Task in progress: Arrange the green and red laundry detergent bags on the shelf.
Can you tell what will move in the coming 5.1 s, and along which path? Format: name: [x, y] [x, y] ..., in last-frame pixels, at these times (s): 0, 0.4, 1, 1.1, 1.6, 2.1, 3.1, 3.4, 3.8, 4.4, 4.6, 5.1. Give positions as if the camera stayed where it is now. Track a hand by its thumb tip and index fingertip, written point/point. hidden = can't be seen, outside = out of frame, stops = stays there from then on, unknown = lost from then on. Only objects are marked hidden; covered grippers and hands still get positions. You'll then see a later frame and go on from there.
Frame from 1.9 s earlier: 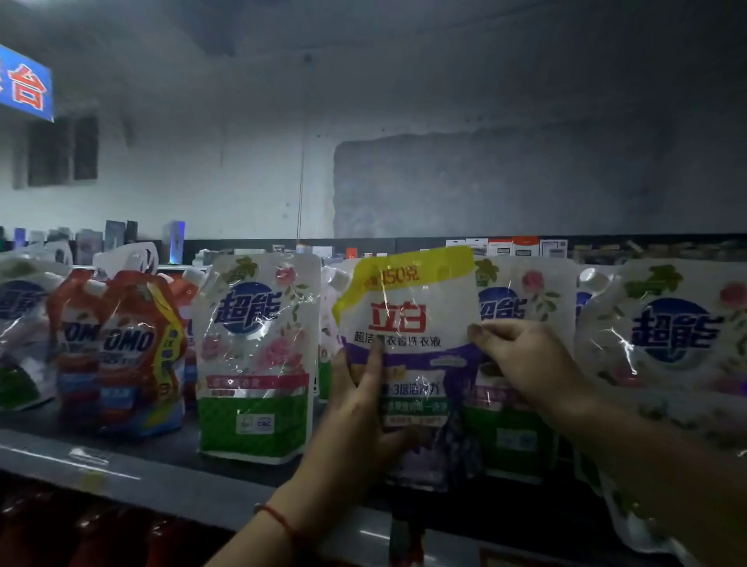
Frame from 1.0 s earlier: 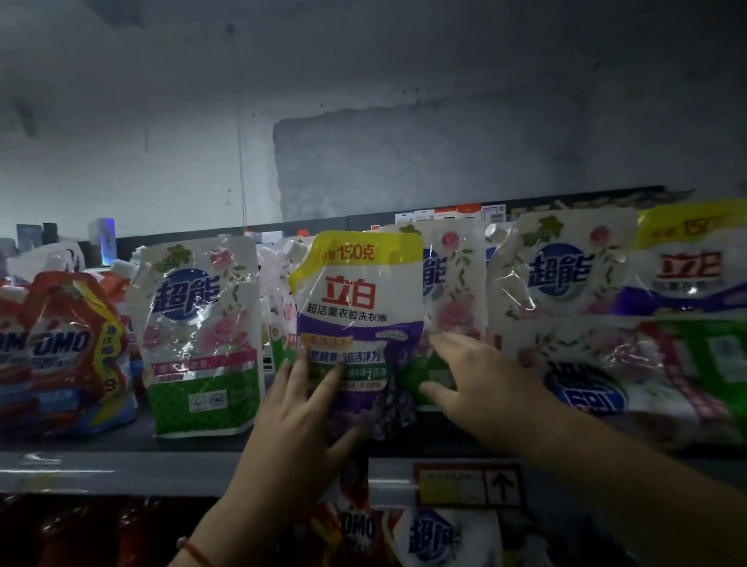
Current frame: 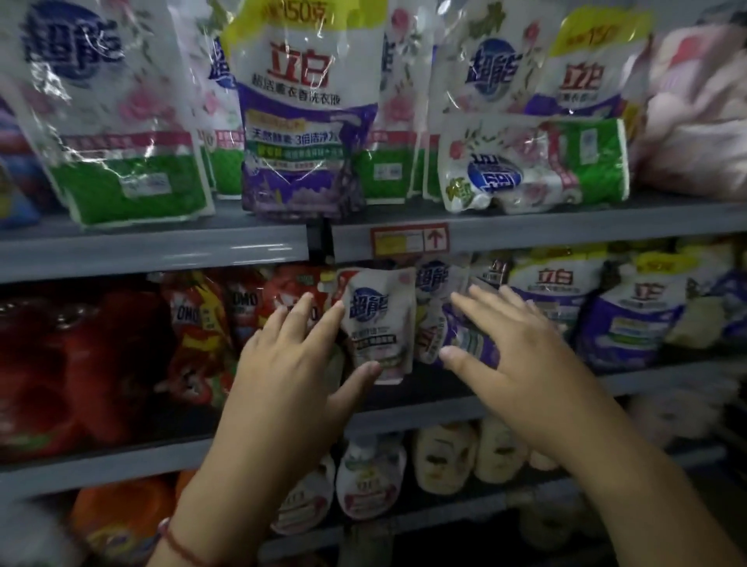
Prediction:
white and green floral detergent pouch: [533, 164] [533, 164] [533, 164] [533, 164] [530, 170] [532, 172] [500, 101] [475, 100] [466, 119] [470, 107] [463, 127] [463, 127]
left hand: [382, 356]/[342, 280] [477, 280]/[432, 202] [565, 205]/[529, 152] [556, 200]/[521, 149] [532, 203]/[507, 159] [531, 191]/[512, 151] [523, 154]/[462, 86] [502, 167]/[464, 63] [491, 183]/[457, 87] [495, 180]/[468, 129] [542, 157]/[505, 134] [706, 160]/[676, 110]
right hand: [439, 336]/[446, 273] [540, 271]/[545, 213] [592, 149]/[579, 101] [573, 131]/[556, 89] [509, 129]/[493, 102] [485, 156]/[471, 129] [509, 14]/[511, 16] [518, 19]/[511, 23] [516, 58]/[510, 58] [538, 122]/[540, 80] [583, 147]/[588, 83] [737, 159]/[731, 105]

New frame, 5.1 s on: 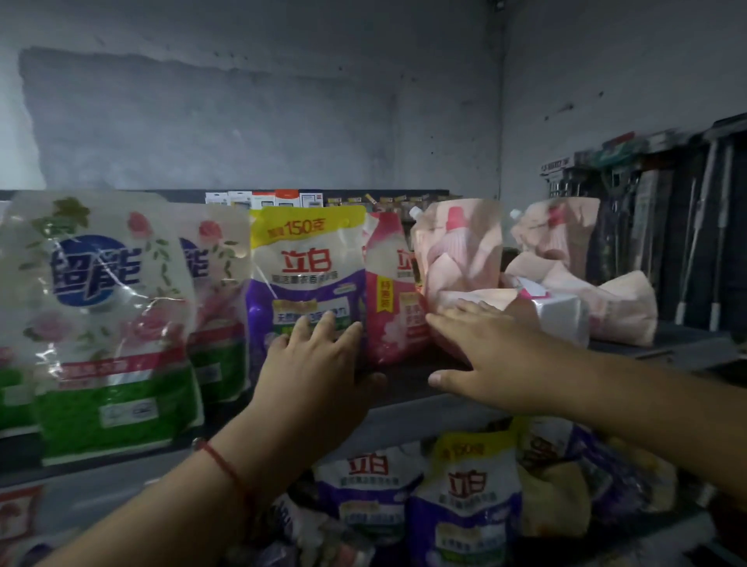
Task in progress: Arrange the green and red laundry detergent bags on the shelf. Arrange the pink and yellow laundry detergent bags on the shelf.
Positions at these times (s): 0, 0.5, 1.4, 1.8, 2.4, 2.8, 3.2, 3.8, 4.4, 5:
pale pink detergent pouch: [484, 310] [497, 328] [487, 325] [475, 332] [480, 327] [477, 314] [487, 290] [511, 261] [470, 243] [410, 285]
left hand: [389, 369]/[362, 306] [517, 348]/[488, 296] [503, 345]/[488, 290] [493, 351]/[483, 296] [500, 359]/[494, 300] [521, 312]/[505, 301] [485, 295]/[485, 303] [557, 290]/[516, 272] [527, 294]/[459, 243] [444, 344]/[386, 270]
right hand: [420, 368]/[418, 298] [551, 335]/[535, 304] [462, 269]/[476, 286] [448, 271]/[463, 288] [453, 278]/[468, 269] [466, 242]/[475, 241] [477, 223]/[494, 231] [496, 184]/[503, 197] [509, 182]/[513, 190] [458, 246]/[462, 261]

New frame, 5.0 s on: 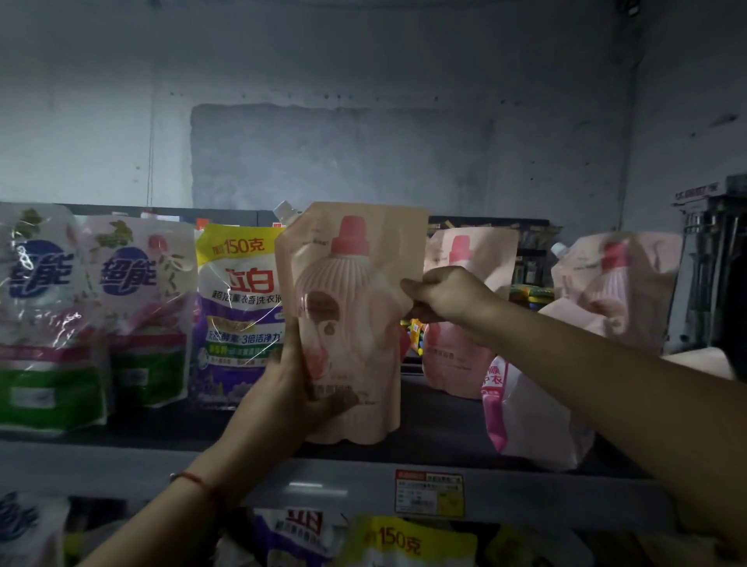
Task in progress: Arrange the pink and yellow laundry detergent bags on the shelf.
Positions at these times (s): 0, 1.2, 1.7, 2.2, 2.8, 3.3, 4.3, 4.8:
bright pink and white detergent pouch: [535, 415] [535, 415] [549, 411] [553, 415] [567, 380] [575, 333] [536, 319] [499, 336]
left hand: [353, 398]/[296, 301] [569, 408]/[555, 332] [562, 416]/[564, 350] [552, 424]/[571, 368] [576, 460]/[597, 386] [563, 402]/[523, 331] [529, 403]/[534, 310] [498, 408]/[504, 337]
right hand: [401, 282]/[406, 301] [533, 326]/[569, 361] [507, 330]/[517, 326] [519, 336]/[523, 328] [548, 284]/[564, 302] [580, 255]/[582, 268] [587, 286]/[580, 287] [553, 315]/[543, 312]

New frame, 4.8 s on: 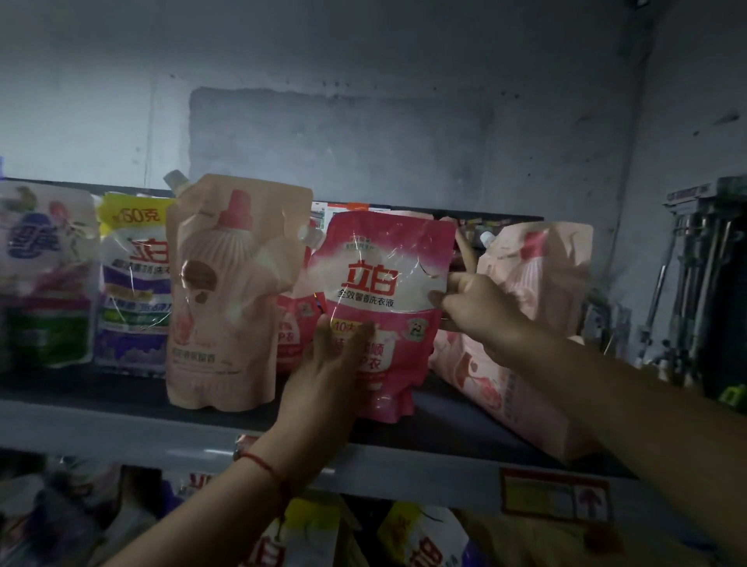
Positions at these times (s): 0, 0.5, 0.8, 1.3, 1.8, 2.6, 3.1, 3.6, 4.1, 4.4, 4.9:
pale pink detergent pouch: [514, 392] [514, 392] [514, 392] [514, 392] [553, 379] [512, 378] [506, 367] [521, 347] [535, 330] [536, 325] [543, 304]
left hand: [365, 384]/[372, 314] [386, 417]/[360, 334] [434, 455]/[400, 358] [491, 481]/[459, 384] [590, 437]/[548, 348] [584, 426]/[540, 357] [581, 433]/[532, 366] [600, 438]/[533, 336] [577, 378]/[502, 311] [582, 382]/[488, 323] [673, 365]/[537, 287]
right hand: [427, 295]/[417, 291] [451, 375]/[444, 324] [497, 456]/[508, 379] [560, 480]/[569, 406] [568, 351]/[553, 319] [492, 321]/[484, 325] [480, 302]/[494, 312] [498, 285]/[508, 285] [533, 254]/[553, 245] [561, 241]/[578, 236] [622, 214]/[635, 202]

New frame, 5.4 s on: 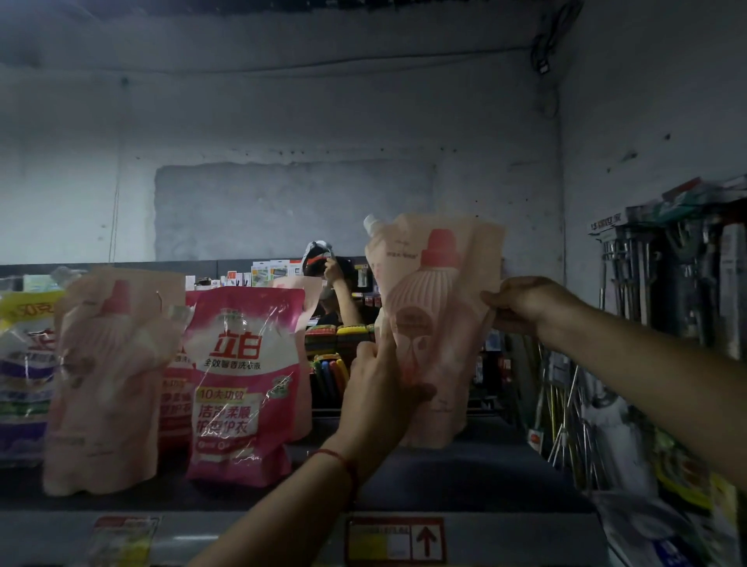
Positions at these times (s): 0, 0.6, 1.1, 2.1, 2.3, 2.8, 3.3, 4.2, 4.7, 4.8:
pale pink detergent pouch: [432, 327] [424, 365] [427, 421] stops
left hand: [432, 392]/[393, 316] [439, 419]/[382, 352] [417, 521]/[389, 451] outside outside outside outside outside outside outside
right hand: [477, 298]/[484, 298] [474, 335]/[471, 334] [460, 491]/[446, 418] outside outside outside outside outside outside outside

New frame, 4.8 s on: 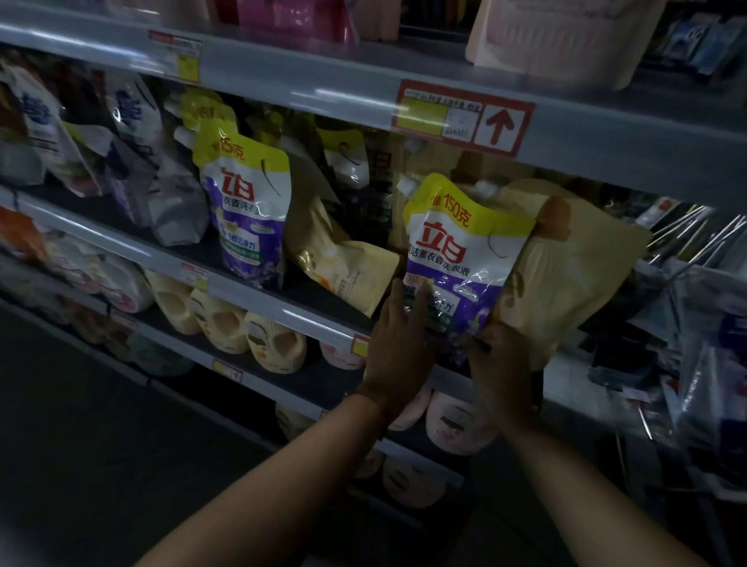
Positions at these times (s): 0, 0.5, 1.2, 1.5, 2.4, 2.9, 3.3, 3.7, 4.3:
pale yellow detergent pouch: [338, 260] [338, 260] [338, 260] [320, 251] [314, 263] [311, 269] [311, 272] [318, 283] [341, 272]
left hand: [447, 340]/[425, 284] [372, 354]/[359, 299] [295, 328]/[290, 278] [275, 314]/[277, 265] [280, 327]/[279, 279] [280, 327]/[276, 283] [295, 316]/[300, 303] [333, 299]/[350, 327] [357, 300]/[365, 294]
right hand: [464, 334]/[467, 344] [405, 376]/[423, 315] [323, 302]/[344, 257] [318, 285]/[340, 253] [326, 283]/[325, 282] [343, 256]/[340, 260] [347, 245]/[342, 252] [351, 263]/[346, 270] [375, 286]/[369, 286]

